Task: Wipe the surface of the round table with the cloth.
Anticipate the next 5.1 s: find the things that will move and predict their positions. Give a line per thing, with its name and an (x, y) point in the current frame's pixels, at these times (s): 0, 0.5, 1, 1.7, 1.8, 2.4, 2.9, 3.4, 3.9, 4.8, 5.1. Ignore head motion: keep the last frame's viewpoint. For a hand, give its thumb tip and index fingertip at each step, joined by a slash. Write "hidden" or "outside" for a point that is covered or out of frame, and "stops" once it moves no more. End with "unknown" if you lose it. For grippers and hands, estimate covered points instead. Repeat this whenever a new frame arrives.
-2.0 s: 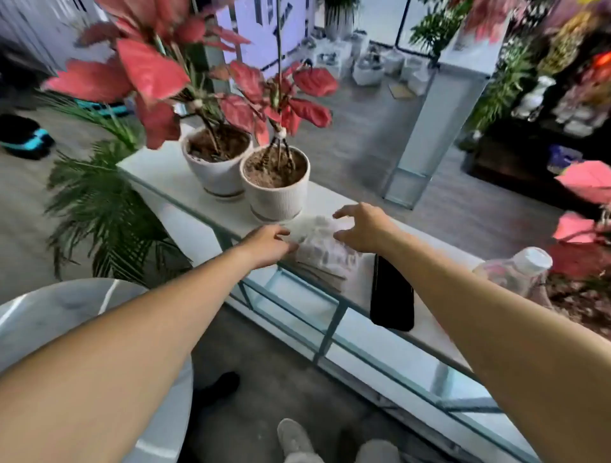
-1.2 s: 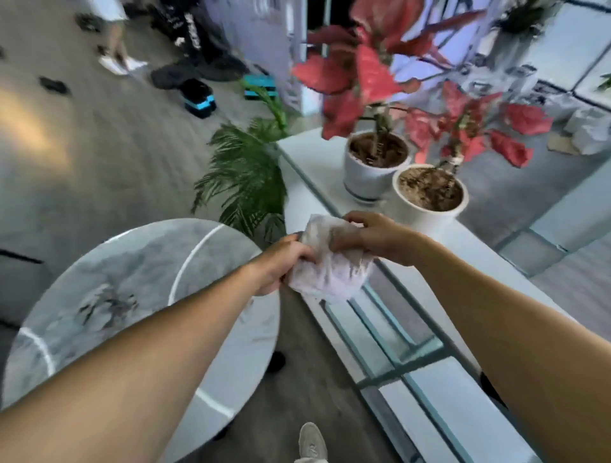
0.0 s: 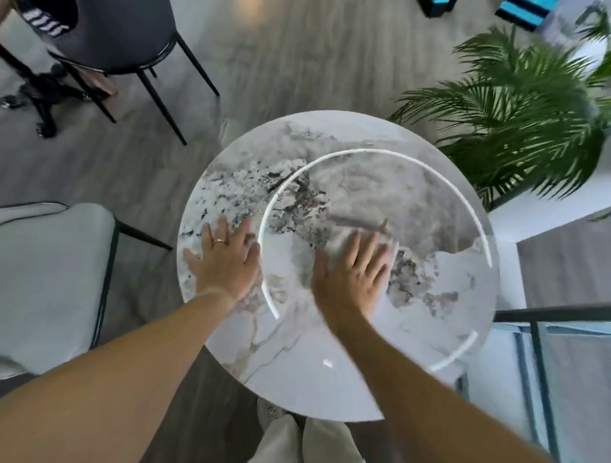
white cloth: (351, 256) (309, 258) (289, 238) (271, 147) (288, 153) (239, 169) (271, 130) (335, 142) (333, 204) (380, 198) (421, 147)
left hand: (254, 242)/(248, 218) (252, 217)/(243, 195) (245, 217)/(239, 197) (235, 221)/(221, 197) (235, 221)/(220, 198) (237, 222)/(227, 200) (251, 225)/(239, 202) (252, 224)/(242, 203) (289, 218)/(286, 195) (340, 190)/(332, 165) (365, 208)/(360, 180)
right hand: (325, 247)/(364, 231) (300, 284)/(296, 249) (287, 265)/(277, 236) (268, 157)/(264, 136) (260, 153)/(259, 133) (250, 188)/(231, 172) (283, 133)/(275, 114) (315, 138)/(312, 114) (332, 201)/(331, 179) (375, 212)/(375, 187) (418, 167)/(422, 146)

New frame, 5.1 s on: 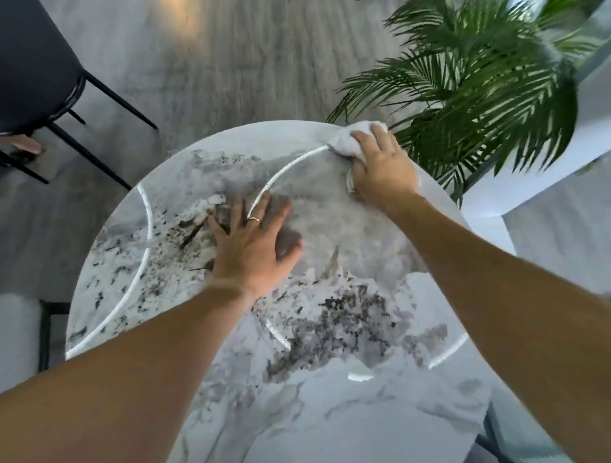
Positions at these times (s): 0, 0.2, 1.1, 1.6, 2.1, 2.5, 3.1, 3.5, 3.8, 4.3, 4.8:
white cloth: (358, 145) (371, 244) (449, 342) (417, 372) (417, 362) outside (93, 373) (74, 372) (50, 354) (82, 271) (133, 212)
left hand: (305, 239)/(294, 203) (333, 261)/(318, 222) (344, 373)/(342, 319) (302, 409)/(307, 359) (224, 419)/(224, 370) (164, 409)/(142, 370) outside/(85, 349) outside/(104, 352) (86, 385)/(112, 368) (90, 316)/(97, 309) (133, 224)/(132, 235)
right hand: (360, 170)/(361, 143) (376, 257)/(368, 222) (448, 381)/(442, 337) (411, 418)/(403, 370) (414, 395)/(412, 347) outside (87, 403)/(93, 352) (75, 383)/(64, 360) (11, 347)/(66, 337) (48, 250)/(92, 254) (93, 192)/(128, 198)

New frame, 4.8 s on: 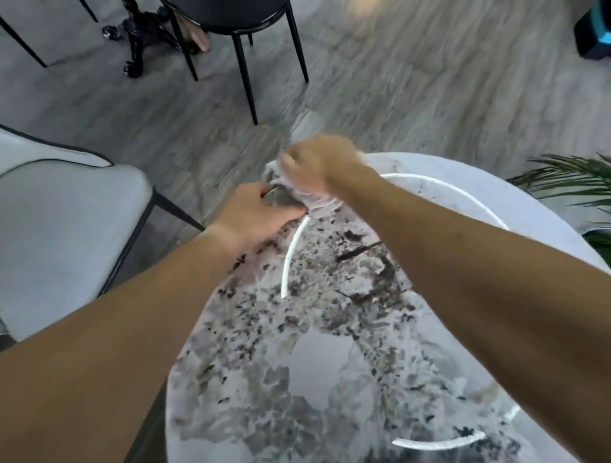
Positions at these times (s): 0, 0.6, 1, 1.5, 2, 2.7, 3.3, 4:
white cloth: (301, 186) (415, 175) (563, 255) outside outside outside outside outside
left hand: (305, 207)/(292, 212) (415, 191)/(369, 157) (518, 233)/(497, 178) (568, 318)/(562, 257) outside outside outside outside
right hand: (284, 149)/(302, 169) (404, 143)/(411, 156) (567, 211)/(560, 240) outside outside outside outside outside

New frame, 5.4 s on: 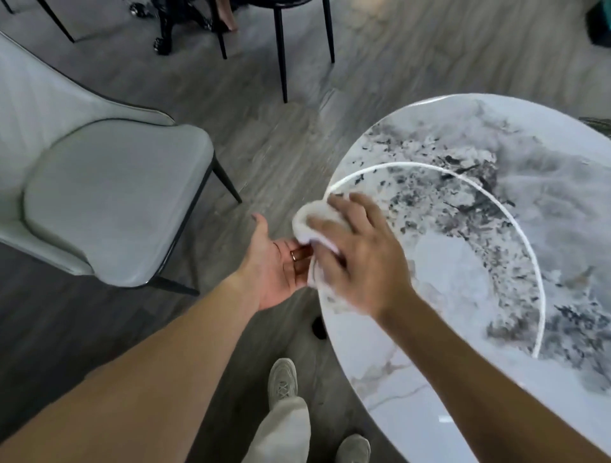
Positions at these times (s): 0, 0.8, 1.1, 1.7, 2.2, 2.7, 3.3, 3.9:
white cloth: (320, 234) (389, 116) (404, 143) (457, 231) (541, 204) (524, 173) (583, 212) outside
left hand: (258, 210)/(328, 244) (331, 96)/(372, 135) (383, 158)/(383, 141) (447, 287)/(448, 250) (525, 209)/(512, 196) (509, 167)/(532, 137) (563, 205)/(586, 176) outside
right hand: (321, 243)/(316, 223) (398, 96)/(401, 94) (408, 150)/(412, 137) (466, 247)/(467, 212) (540, 221)/(552, 204) (542, 174)/(551, 140) (595, 225)/(598, 192) outside

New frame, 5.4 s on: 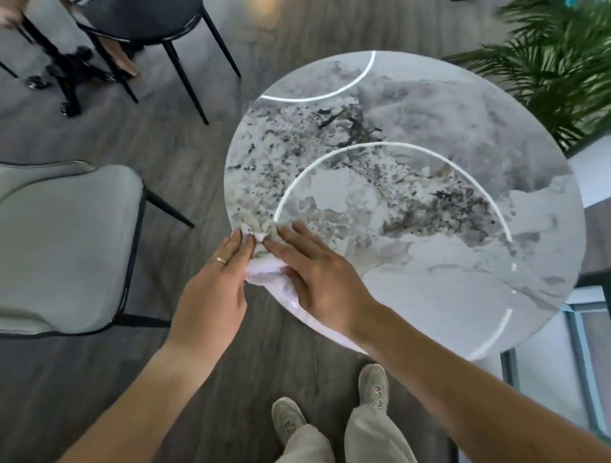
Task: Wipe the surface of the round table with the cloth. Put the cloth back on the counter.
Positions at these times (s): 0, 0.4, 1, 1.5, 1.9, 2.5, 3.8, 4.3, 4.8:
white cloth: (267, 256) (251, 169) (329, 75) (409, 100) (408, 214) (326, 164) (481, 260) outside hidden
left hand: (233, 280)/(246, 238) (230, 178)/(233, 144) (321, 84)/(318, 65) (387, 110)/(396, 78) (377, 239)/(396, 195) (302, 187)/(307, 145) (447, 274)/(471, 236) outside unknown
right hand: (285, 265)/(271, 235) (273, 166)/(257, 145) (349, 75)/(335, 57) (424, 107)/(412, 85) (422, 237)/(414, 205) (344, 170)/(330, 147) (486, 293)/(483, 260) outside unknown

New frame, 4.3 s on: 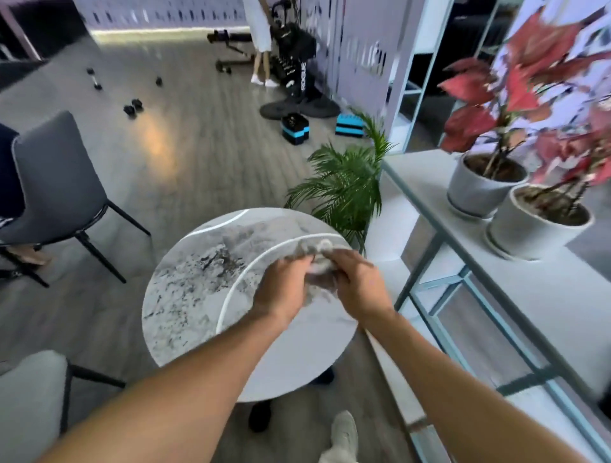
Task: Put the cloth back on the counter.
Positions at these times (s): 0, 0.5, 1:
white cloth: (320, 265) (544, 122) outside
left hand: (300, 271)/(316, 257) (497, 135)/(542, 113) (575, 260)/(597, 257)
right hand: (325, 272)/(323, 255) (586, 155)/(576, 118) outside

